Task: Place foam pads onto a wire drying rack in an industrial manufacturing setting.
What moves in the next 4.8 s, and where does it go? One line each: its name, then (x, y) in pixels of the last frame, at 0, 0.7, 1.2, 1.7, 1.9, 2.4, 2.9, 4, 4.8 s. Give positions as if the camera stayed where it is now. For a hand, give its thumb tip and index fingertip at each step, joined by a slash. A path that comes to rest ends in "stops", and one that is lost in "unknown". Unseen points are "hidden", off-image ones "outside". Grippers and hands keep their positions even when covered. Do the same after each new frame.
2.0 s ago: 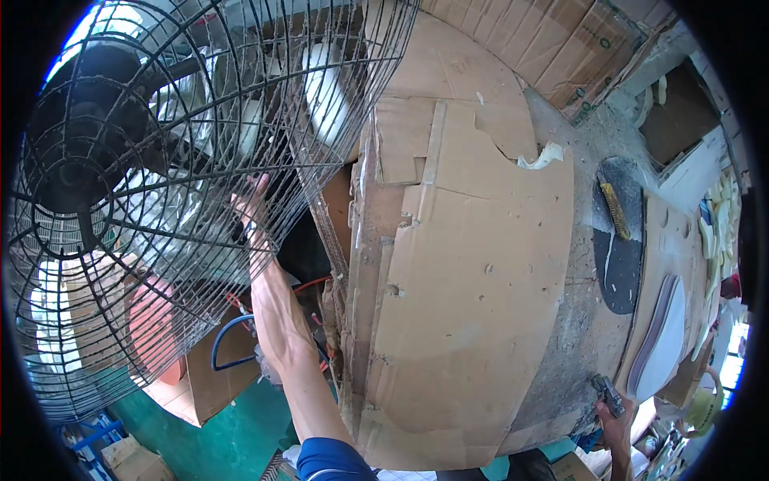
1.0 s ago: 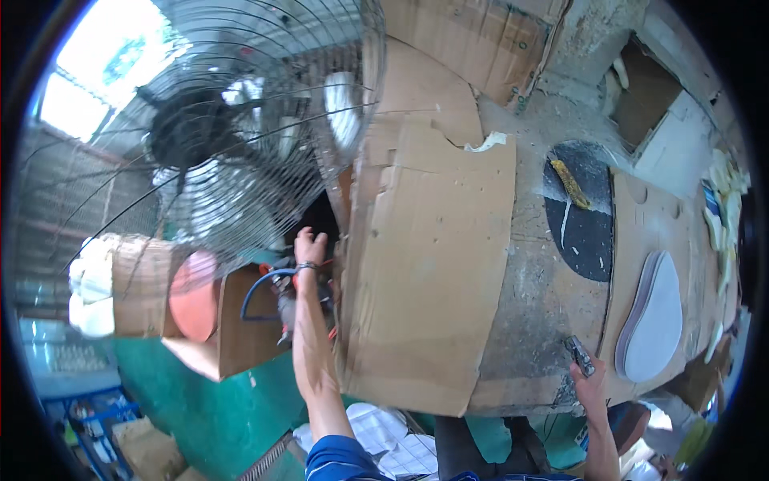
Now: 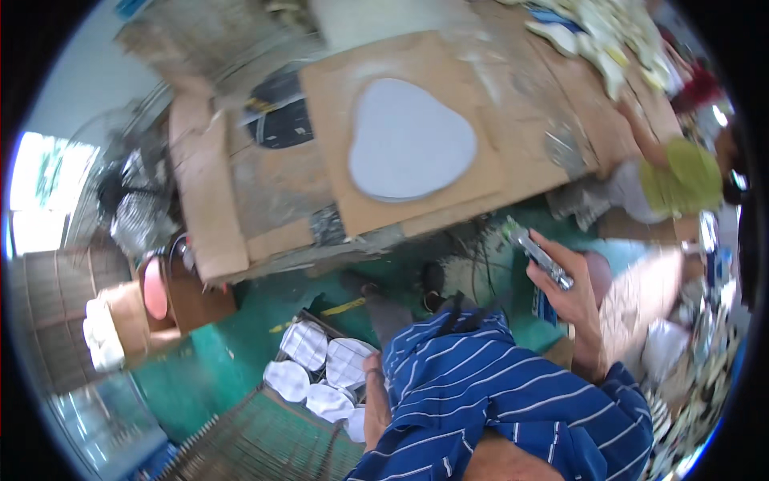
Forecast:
metal spray gun: (537, 254) (563, 242) (579, 250) (539, 277) (541, 241) (573, 250) (570, 260) (569, 289) (566, 286)
left hand: (379, 348)/(380, 352) (367, 334)/(366, 332) (366, 329)/(364, 329) (364, 329)/(362, 328) (366, 335)/(365, 334) (367, 326)/(365, 324) (368, 321)/(366, 320) (365, 235)/(361, 230) (365, 186)/(358, 183)
right hand: (533, 271)/(535, 233) (557, 261)/(567, 218) (575, 272)/(583, 234) (537, 300)/(536, 255) (535, 258)/(541, 216) (571, 265)/(576, 228) (566, 281)/(570, 237) (559, 312)/(568, 271) (560, 300)/(569, 268)

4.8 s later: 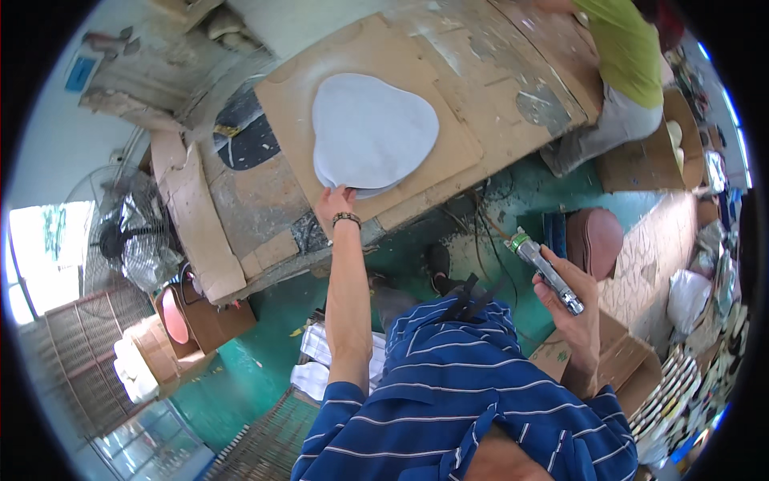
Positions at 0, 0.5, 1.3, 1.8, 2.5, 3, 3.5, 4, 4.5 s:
metal spray gun: (543, 271) (516, 225) (475, 97) (484, 114) stops
white saddle-shaped foam pad: (371, 132) (357, 134) (366, 123) (360, 118) (356, 121) (342, 127) (348, 139) (258, 159) (177, 304)
left hand: (337, 187)/(331, 184) (349, 185)/(346, 183) (335, 191)/(340, 198) (334, 175)/(339, 182) (336, 173)/(332, 181) (328, 227)/(325, 223) (274, 312)/(273, 307) (268, 273)/(275, 259) (235, 289)/(249, 269)
right hand: (538, 288)/(544, 249) (510, 240)/(516, 208) (477, 115)/(476, 90) (414, 100)/(430, 119) (420, 110)/(434, 120) (375, 177)/(379, 169) (367, 170)/(369, 171) (288, 166)/(292, 163) (243, 291)/(246, 288)

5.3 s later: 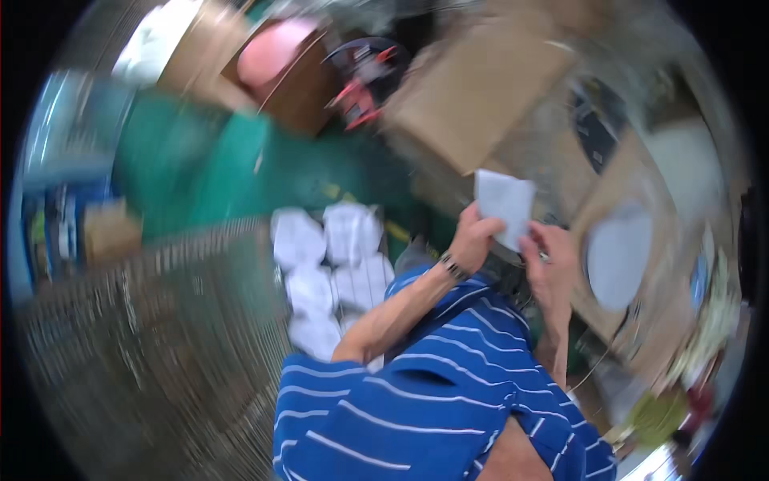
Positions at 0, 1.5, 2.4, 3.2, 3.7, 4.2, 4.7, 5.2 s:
metal spray gun: (630, 320) (630, 320) (630, 320) (633, 297) (622, 386) (602, 421) (611, 419) (617, 420)
white saddle-shaped foam pad: (503, 208) (363, 336) hidden hidden hidden hidden hidden hidden
left hand: (493, 230)/(499, 210) (381, 361)/(378, 357) (399, 316)/(396, 309) (436, 289)/(428, 278) (412, 297)/(410, 294) (448, 282)/(445, 275) stops
right hand: (517, 244)/(526, 230) (453, 292)/(452, 286) (581, 298)/(577, 306) (623, 305)/(629, 304) (614, 393)/(621, 388) (590, 426)/(612, 411) (600, 421)/(623, 408) (609, 423)/(627, 413)

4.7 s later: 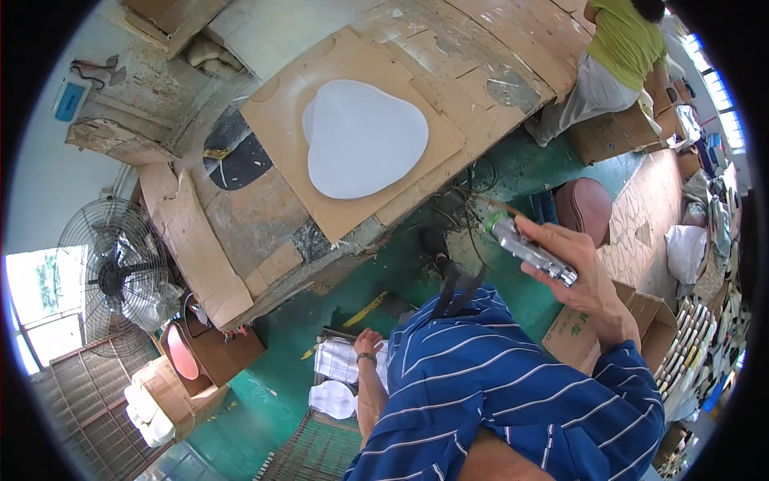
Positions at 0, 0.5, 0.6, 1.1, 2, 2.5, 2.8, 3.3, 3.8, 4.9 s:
metal spray gun: (530, 249) (553, 219) (558, 229) (503, 211) (523, 202) (513, 229) (486, 233) (520, 214) (523, 258) (549, 216)
left hand: (371, 330)/(370, 326) (370, 325)/(368, 322) (370, 321)/(367, 318) (373, 326)/(369, 322) (352, 288)/(348, 284) unknown
right hand: (527, 269)/(520, 217) (549, 244)/(549, 195) (555, 252)/(553, 205) (509, 240)/(498, 186) (512, 229)/(507, 176) (507, 243)/(504, 199) (499, 248)/(488, 206) (523, 232)/(522, 187) (528, 280)/(521, 233) (557, 247)/(553, 199)

